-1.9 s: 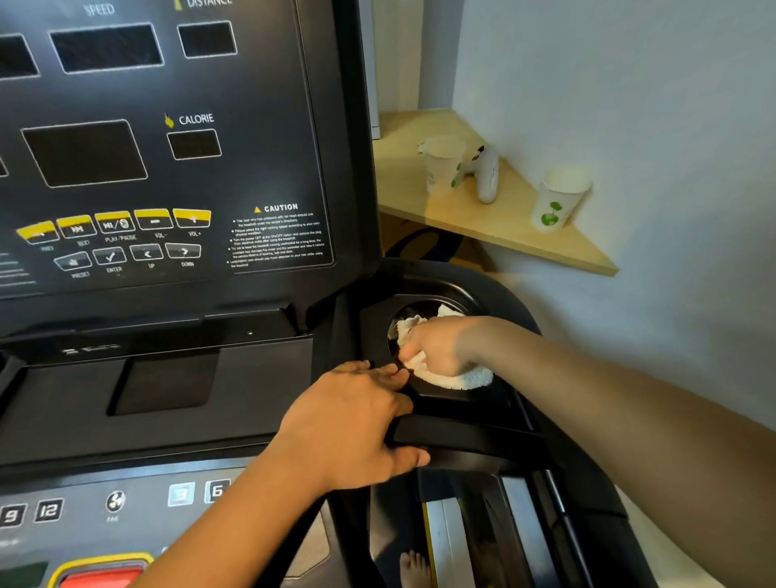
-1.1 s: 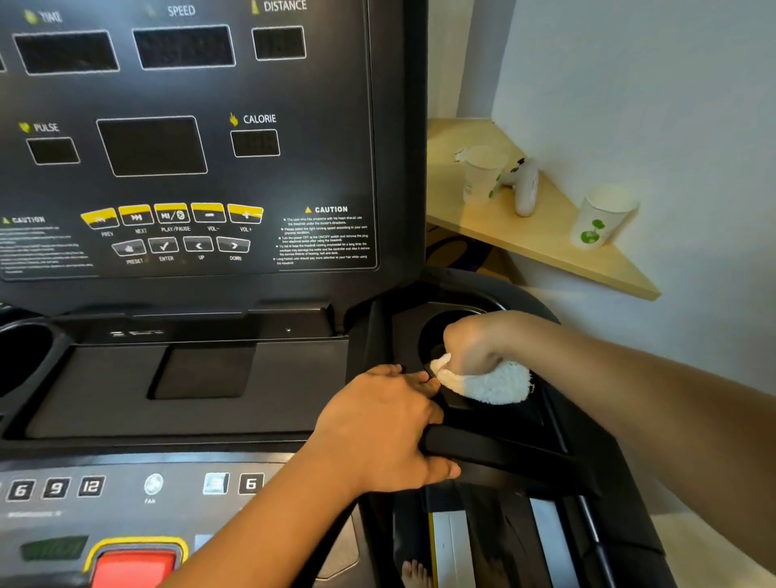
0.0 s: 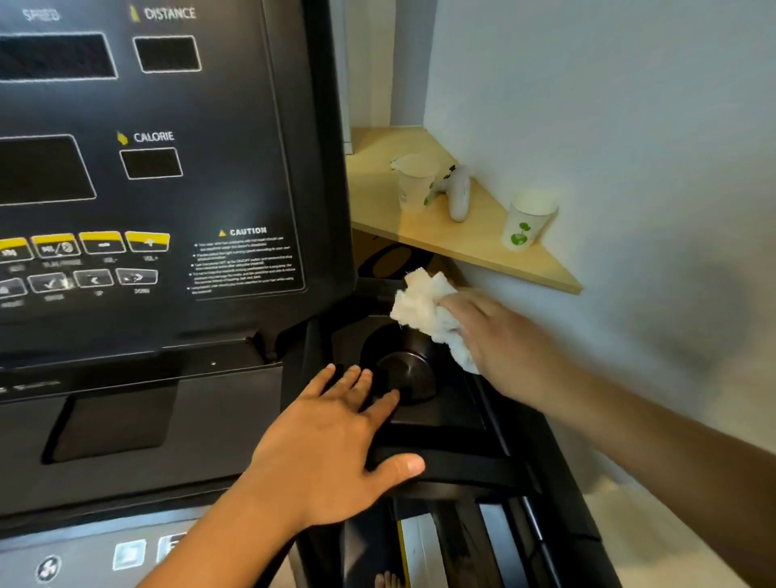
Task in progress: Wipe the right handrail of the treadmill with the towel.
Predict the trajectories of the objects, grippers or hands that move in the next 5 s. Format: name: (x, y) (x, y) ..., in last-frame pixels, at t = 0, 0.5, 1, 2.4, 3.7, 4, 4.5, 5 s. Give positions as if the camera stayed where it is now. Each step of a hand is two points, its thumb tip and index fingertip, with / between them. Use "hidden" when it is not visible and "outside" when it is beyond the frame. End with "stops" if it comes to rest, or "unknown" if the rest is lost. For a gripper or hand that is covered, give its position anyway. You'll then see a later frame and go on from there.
white towel: (430, 312) (362, 282) (438, 300) (435, 310) (415, 297) (405, 305) (390, 312) (392, 305)
left hand: (423, 457)/(411, 374) (428, 496)/(438, 404) (428, 497)/(476, 419) (463, 443)/(458, 383) (465, 442)/(459, 378) (466, 440)/(460, 376) (469, 437)/(462, 371) (463, 440)/(445, 395)
right hand: (465, 339)/(442, 299) (379, 285)/(372, 272) (399, 356)/(387, 322) (452, 315)/(445, 290) (428, 269)/(416, 265) (399, 315)/(395, 276) (397, 314)/(378, 279) (404, 293)/(385, 271)

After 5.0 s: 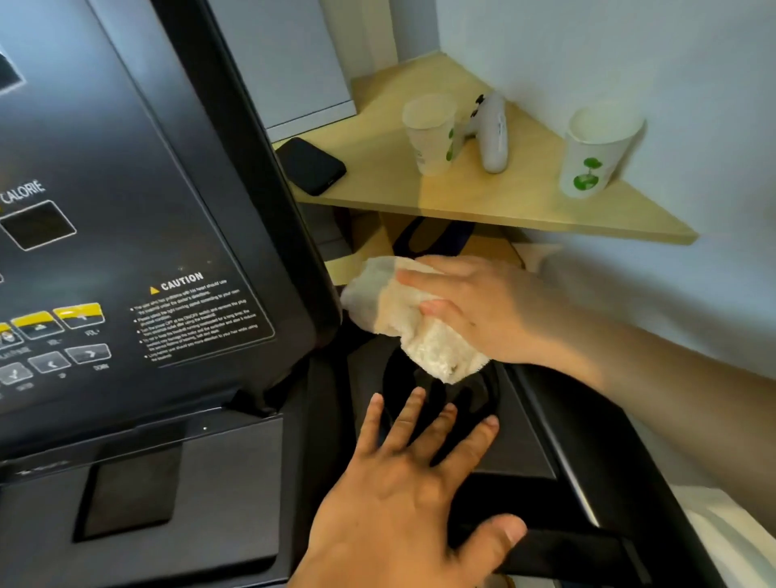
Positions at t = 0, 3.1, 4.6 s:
white towel: (410, 315) hidden (615, 479)
left hand: (518, 511)/(492, 428) (636, 443)/(620, 336) (642, 489)/(620, 379)

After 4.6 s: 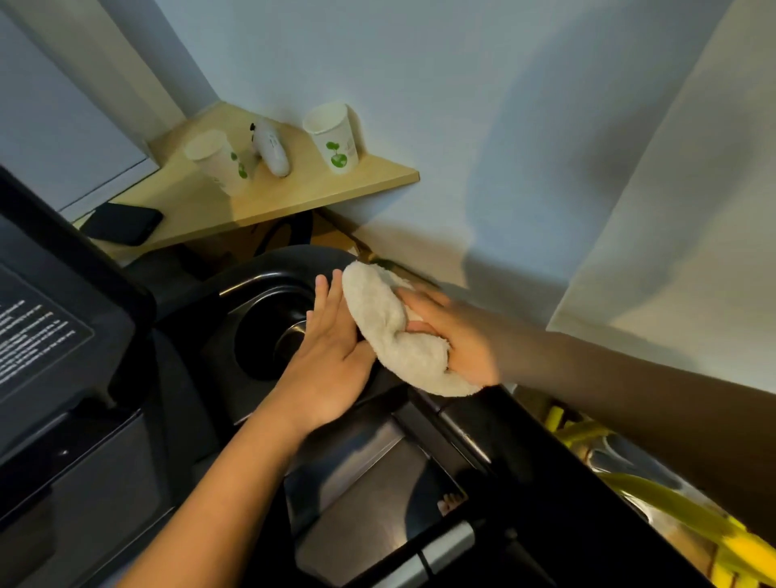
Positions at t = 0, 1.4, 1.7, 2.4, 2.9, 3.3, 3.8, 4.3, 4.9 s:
white towel: (398, 332) hidden (427, 315) (335, 367) (256, 442) (310, 413) outside outside outside
left hand: (389, 318)/(370, 267) (408, 368)/(380, 296) (411, 386)/(378, 300) (214, 497)/(210, 411) (231, 510)/(163, 422) (206, 502)/(157, 427) (208, 538)/(191, 452) (238, 528)/(213, 451) (302, 563)/(269, 476)

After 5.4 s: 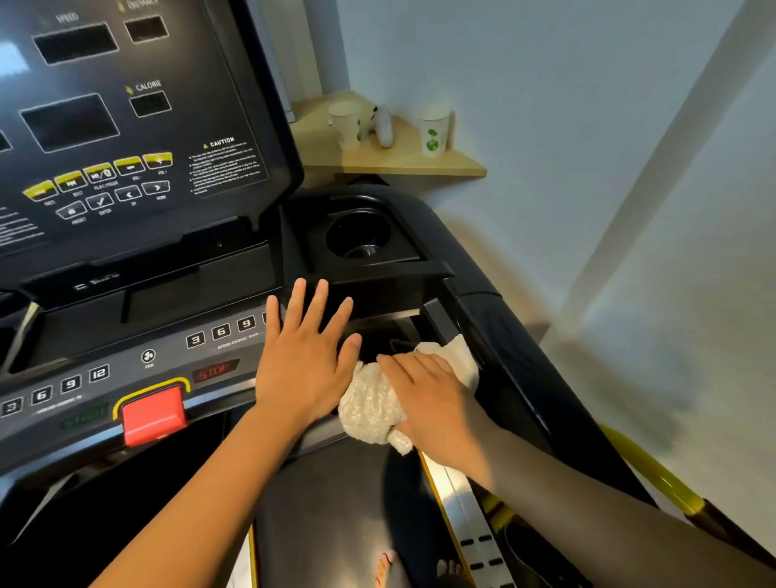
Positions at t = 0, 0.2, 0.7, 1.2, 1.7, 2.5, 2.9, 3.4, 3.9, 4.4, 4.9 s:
white towel: (382, 395) (409, 396) (392, 400) (380, 410) (402, 398) (439, 254) (474, 321) (459, 315) (474, 306) (472, 289) (459, 295)
left hand: (357, 331)/(347, 297) (355, 329)/(347, 296) (351, 327)/(348, 297) (351, 326)/(348, 297) (351, 327)/(348, 299) (348, 326)/(347, 302) (349, 327)/(347, 304) (359, 344)/(351, 324) (453, 391)/(430, 324) (452, 392)/(438, 330) (440, 402)/(415, 375)
right hand: (393, 451)/(382, 372) (418, 436)/(402, 364) (391, 429)/(391, 345) (373, 381)/(368, 366) (361, 355)/(380, 376) (475, 210)/(462, 214) (485, 293)/(497, 277) (446, 321)/(477, 268) (463, 301)/(494, 283) (451, 277)/(472, 261) (444, 294)/(472, 261)

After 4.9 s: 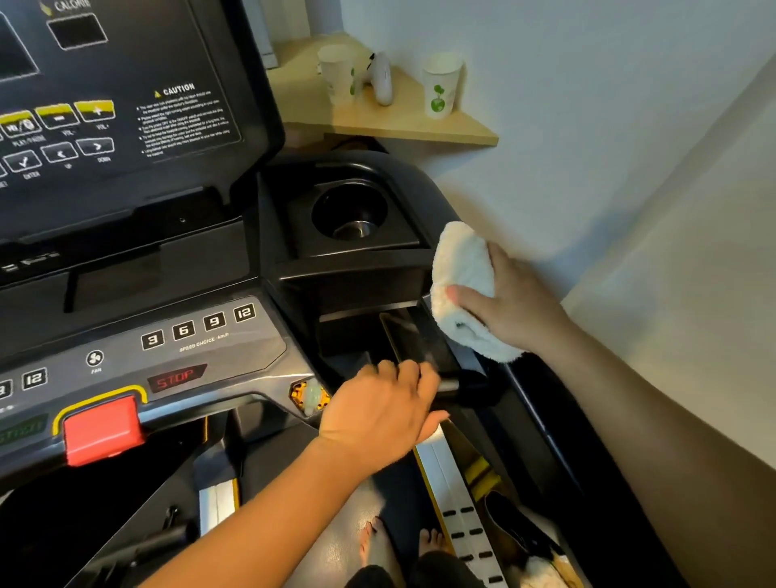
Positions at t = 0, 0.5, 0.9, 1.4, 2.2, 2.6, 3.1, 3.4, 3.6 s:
white towel: (464, 289) (461, 292) (501, 310) (498, 305) (467, 307) (484, 309) (495, 312) (475, 324) (498, 332)
left hand: (439, 413)/(410, 377) (442, 407)/(416, 354) (443, 412)/(425, 352) (441, 424)/(440, 363) (440, 402)/(452, 342) (434, 431)/(441, 368) (439, 452)/(438, 377) (445, 449)/(441, 374) (438, 461)/(441, 389)
right hand: (448, 288)/(480, 249) (444, 292)/(489, 250) (485, 291)/(500, 292) (489, 279)/(502, 279) (449, 314)/(496, 263) (455, 317)/(494, 274) (483, 296)/(505, 285) (448, 338)/(467, 296) (466, 333)/(487, 314)

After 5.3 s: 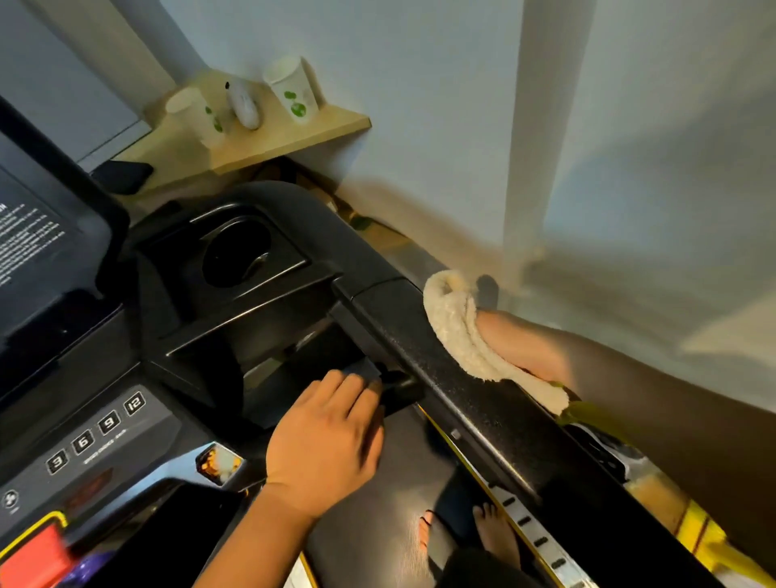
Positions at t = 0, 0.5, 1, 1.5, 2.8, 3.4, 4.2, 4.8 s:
white towel: hidden hidden (412, 300) (393, 326) (392, 394) (454, 414) (469, 440) (464, 469)
left hand: (377, 418)/(370, 394) (379, 408)/(372, 390) (380, 408)/(371, 389) (379, 415)/(370, 406) (464, 469)/(412, 405) (483, 502)/(429, 441) (542, 555)/(501, 484) (518, 527)/(454, 470)

